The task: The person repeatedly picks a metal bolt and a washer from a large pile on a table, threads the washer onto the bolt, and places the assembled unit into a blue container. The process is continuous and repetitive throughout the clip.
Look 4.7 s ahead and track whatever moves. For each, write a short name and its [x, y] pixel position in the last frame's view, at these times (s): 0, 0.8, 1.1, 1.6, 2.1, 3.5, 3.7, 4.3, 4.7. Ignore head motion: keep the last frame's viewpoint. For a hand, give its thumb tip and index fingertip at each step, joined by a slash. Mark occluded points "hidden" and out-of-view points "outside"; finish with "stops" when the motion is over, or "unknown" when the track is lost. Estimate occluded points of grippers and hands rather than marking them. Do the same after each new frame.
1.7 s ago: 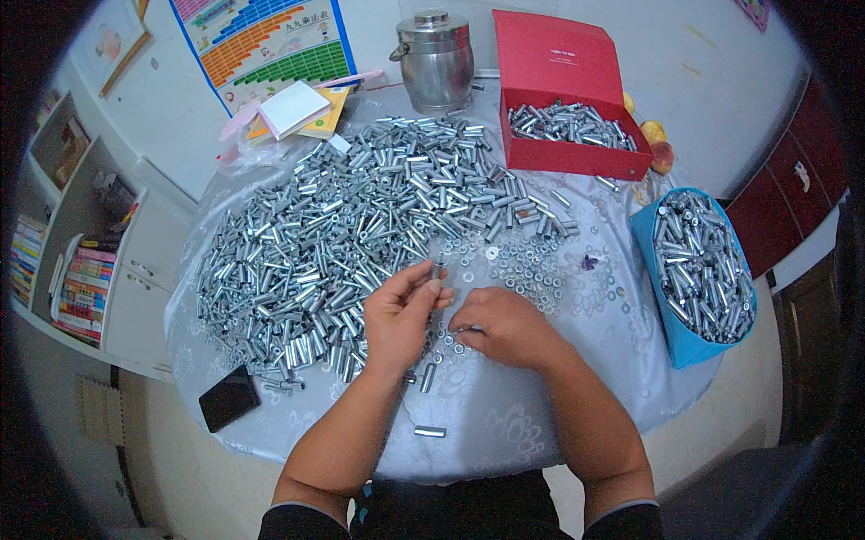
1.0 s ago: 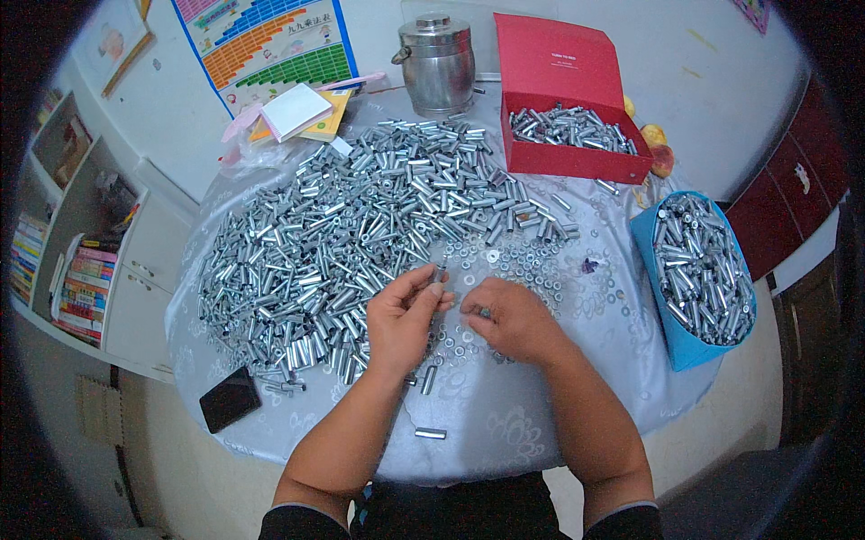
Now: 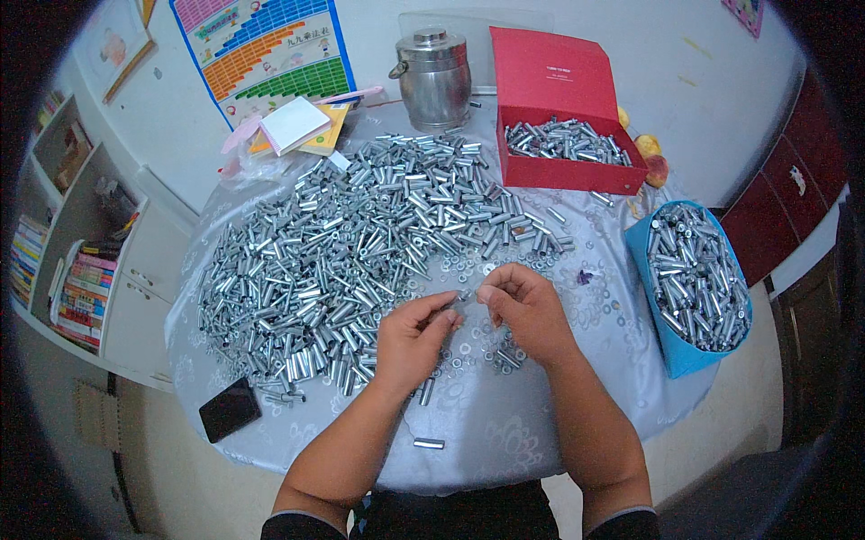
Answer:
small metal washer: [474, 293] [468, 297] [464, 297] [451, 291] [461, 294] hidden hidden hidden hidden
right hand: [483, 292]/[483, 293] [478, 295]/[476, 296] [477, 304]/[481, 297] [508, 336]/[510, 324] [492, 359]/[497, 345] [474, 307]/[485, 312] stops

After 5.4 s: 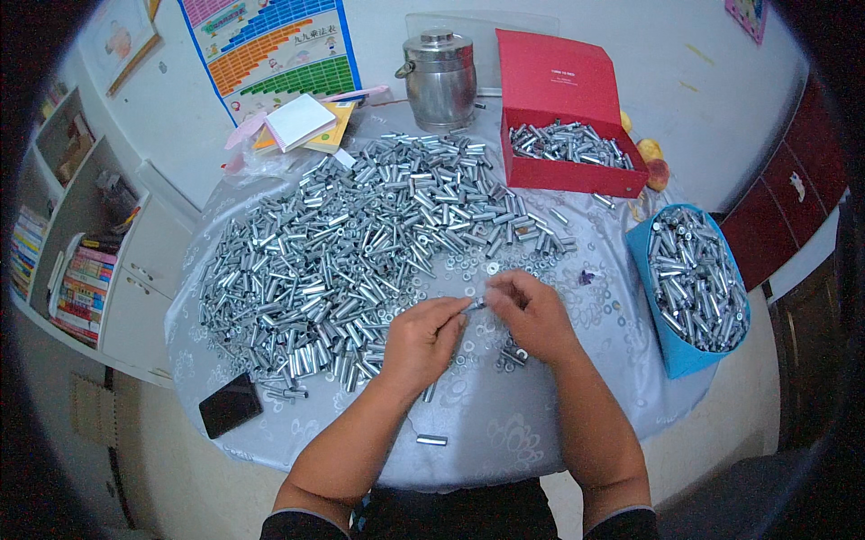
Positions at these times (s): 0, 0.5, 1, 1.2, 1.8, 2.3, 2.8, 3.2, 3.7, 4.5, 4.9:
silver bolt with sleeve: [473, 306] [475, 309] [516, 316] [558, 324] [680, 290] hidden hidden hidden hidden hidden hidden
silver metal sleeve: [431, 440] [431, 440] [431, 440] [431, 440] [431, 440] [431, 440] [431, 440] [434, 442] [401, 341] [407, 287] [438, 297]
silver threaded bolt: hidden hidden hidden hidden hidden hidden hidden hidden hidden [435, 270] [497, 262]
small hex nut: [482, 304] [484, 306] [533, 315] [570, 331] [687, 302] hidden hidden hidden hidden hidden hidden
left hand: [462, 322]/[468, 301] [463, 323]/[469, 304] [493, 320]/[498, 310] [544, 322]/[549, 311] [667, 278]/[666, 270] [585, 278]/[582, 267] [434, 360]/[432, 353] [430, 449]/[429, 433] [435, 349]/[425, 339] [411, 296]/[406, 270] [434, 303]/[435, 276]
right hand: [486, 299]/[493, 303] [487, 305]/[492, 302] [524, 328]/[525, 309] [568, 339]/[571, 322] [684, 308]/[693, 301] [675, 307]/[681, 306] [487, 325]/[491, 319] [451, 326]/[457, 324] [460, 327]/[465, 322] [447, 285]/[455, 278] [499, 271]/[492, 252]

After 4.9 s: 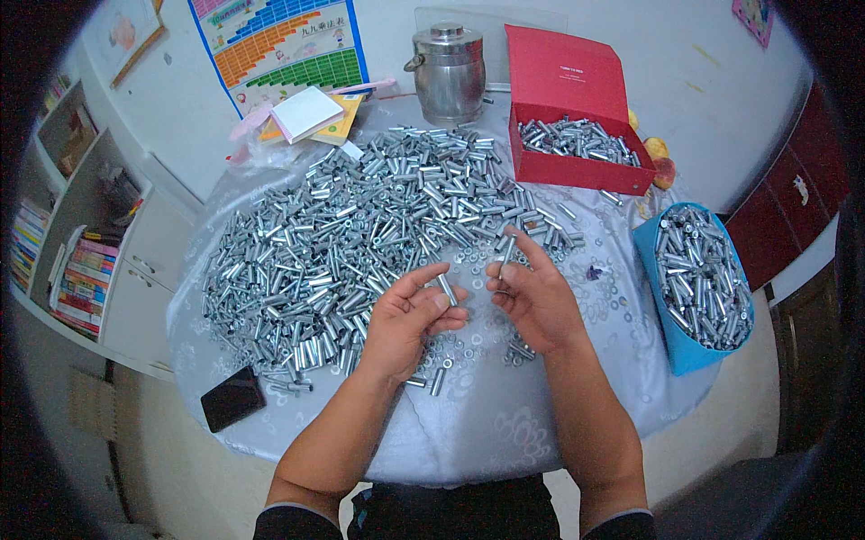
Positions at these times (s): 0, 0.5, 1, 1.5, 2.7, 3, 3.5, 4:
silver threaded bolt: [507, 255] [495, 282] [474, 287] [439, 289] [455, 297] [456, 297] [450, 287] [436, 284]
small metal washer: hidden hidden hidden hidden [470, 286] [464, 291] [452, 283] [438, 280]
left hand: [443, 296]/[444, 268] [437, 294]/[443, 276] [431, 291]/[437, 282] [427, 290]/[435, 282] [447, 313]/[450, 292] [448, 312]/[451, 292] [442, 310]/[443, 277] [433, 303]/[426, 269]
right hand: [509, 264]/[501, 245] [509, 266]/[503, 256] [492, 276]/[493, 266] [463, 306]/[461, 289] [477, 285]/[476, 282] [473, 287]/[468, 284] [477, 285]/[477, 279] [517, 296]/[518, 288]

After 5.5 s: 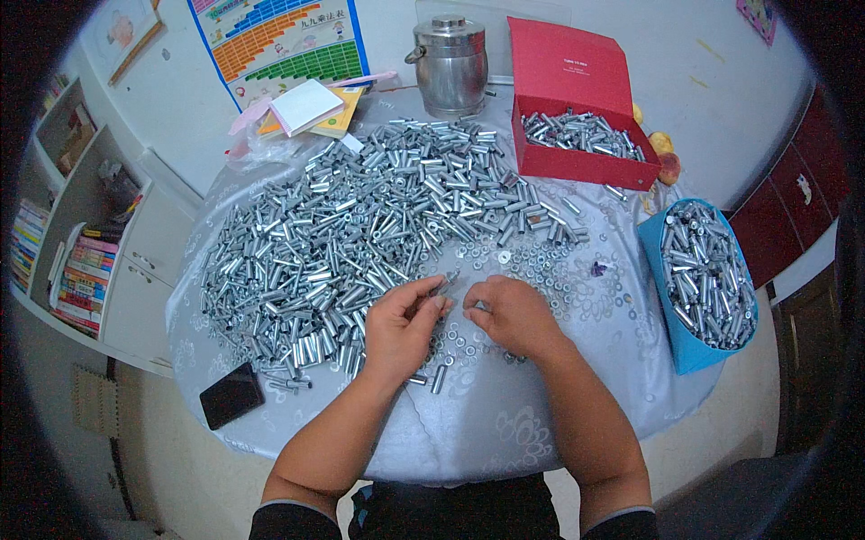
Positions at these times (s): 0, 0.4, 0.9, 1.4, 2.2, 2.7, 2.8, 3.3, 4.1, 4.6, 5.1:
silver metal sleeve: [442, 288] [453, 292] [458, 299] [454, 293] [457, 298] [459, 298] [458, 298] [465, 305] [461, 306] [460, 295] [458, 293]
silver threaded bolt: [446, 283] [460, 289] [463, 295] [458, 287] [462, 295] [464, 295] [464, 295] [469, 303] [465, 303] [464, 294] [464, 293]
small metal washer: [449, 281] [464, 286] [467, 292] [461, 283] hidden hidden hidden hidden hidden hidden hidden
left hand: [436, 302]/[438, 282] [445, 310]/[448, 290] [451, 312]/[456, 294] [450, 307]/[453, 288] [448, 311]/[455, 294] [448, 313]/[455, 292] [448, 314]/[454, 292] [454, 322]/[461, 300] [453, 320]/[459, 298] [442, 298]/[448, 289] [438, 296]/[443, 287]
right hand: [472, 315]/[476, 305] [485, 282]/[483, 288] [485, 282]/[482, 282] [508, 264]/[495, 256] [486, 291]/[482, 275] [483, 297]/[484, 285] [483, 297]/[484, 285] [477, 295]/[494, 300] [474, 305]/[483, 294] [480, 299]/[483, 295] [484, 284]/[485, 293]

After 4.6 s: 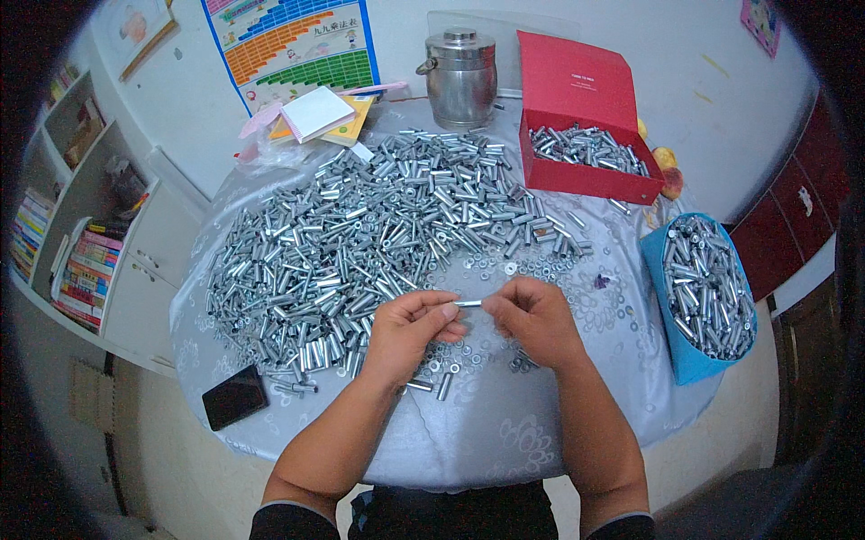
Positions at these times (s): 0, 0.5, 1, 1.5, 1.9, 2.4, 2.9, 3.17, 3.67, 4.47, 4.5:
silver metal sleeve: [468, 304] [466, 302] [467, 301] [469, 298] [514, 313] [628, 335] [676, 327] [707, 294] hidden hidden hidden
silver threaded bolt: [472, 304] [471, 302] [471, 301] [473, 298] [517, 313] [632, 336] [678, 330] [708, 297] hidden hidden hidden
small hex nut: [483, 306] [487, 305] [489, 301] [490, 297] [531, 315] [640, 343] [684, 338] [713, 307] hidden hidden hidden
left hand: [450, 307]/[456, 298] [446, 304]/[451, 296] [446, 306]/[451, 297] [449, 307]/[454, 296] [499, 321]/[503, 307] [617, 324]/[617, 321] [664, 319]/[665, 314] [696, 287]/[699, 277] [661, 279]/[663, 273] [393, 290]/[402, 276] [393, 290]/[403, 276]
right hand: [487, 308]/[490, 305] [491, 294]/[492, 303] [488, 294]/[488, 305] [492, 299]/[488, 298] [537, 310]/[531, 314] [631, 350]/[637, 333] [675, 347]/[682, 337] [709, 312]/[718, 305] [721, 314]/[725, 310] [487, 274]/[493, 269] [481, 273]/[487, 269]

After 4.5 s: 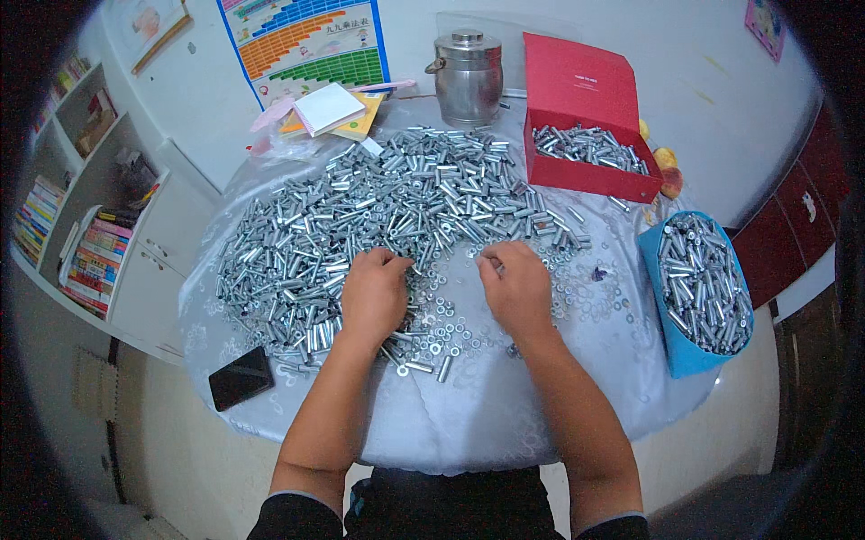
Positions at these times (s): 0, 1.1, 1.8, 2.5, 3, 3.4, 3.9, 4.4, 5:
silver threaded bolt: hidden [403, 263] [435, 268] [441, 271] [471, 288] [474, 281] [442, 265] [402, 247] [408, 247]
silver metal sleeve: hidden [488, 245] [486, 285] [472, 283] [478, 286] [470, 283] [445, 264] [403, 244] [410, 246]
left hand: [399, 276]/[409, 263] [422, 267]/[416, 245] [425, 266]/[427, 251] [433, 270]/[434, 254] [458, 284]/[466, 280] [466, 292]/[471, 284] [433, 271]/[441, 266] [395, 255]/[398, 246] [401, 256]/[404, 247]
right hand: [484, 262]/[489, 258] [491, 254]/[490, 250] [493, 282]/[479, 276] [485, 285]/[479, 283] [492, 277]/[490, 283] [492, 277]/[489, 281] [504, 266]/[494, 271] [490, 283]/[489, 275] [451, 277]/[459, 267]

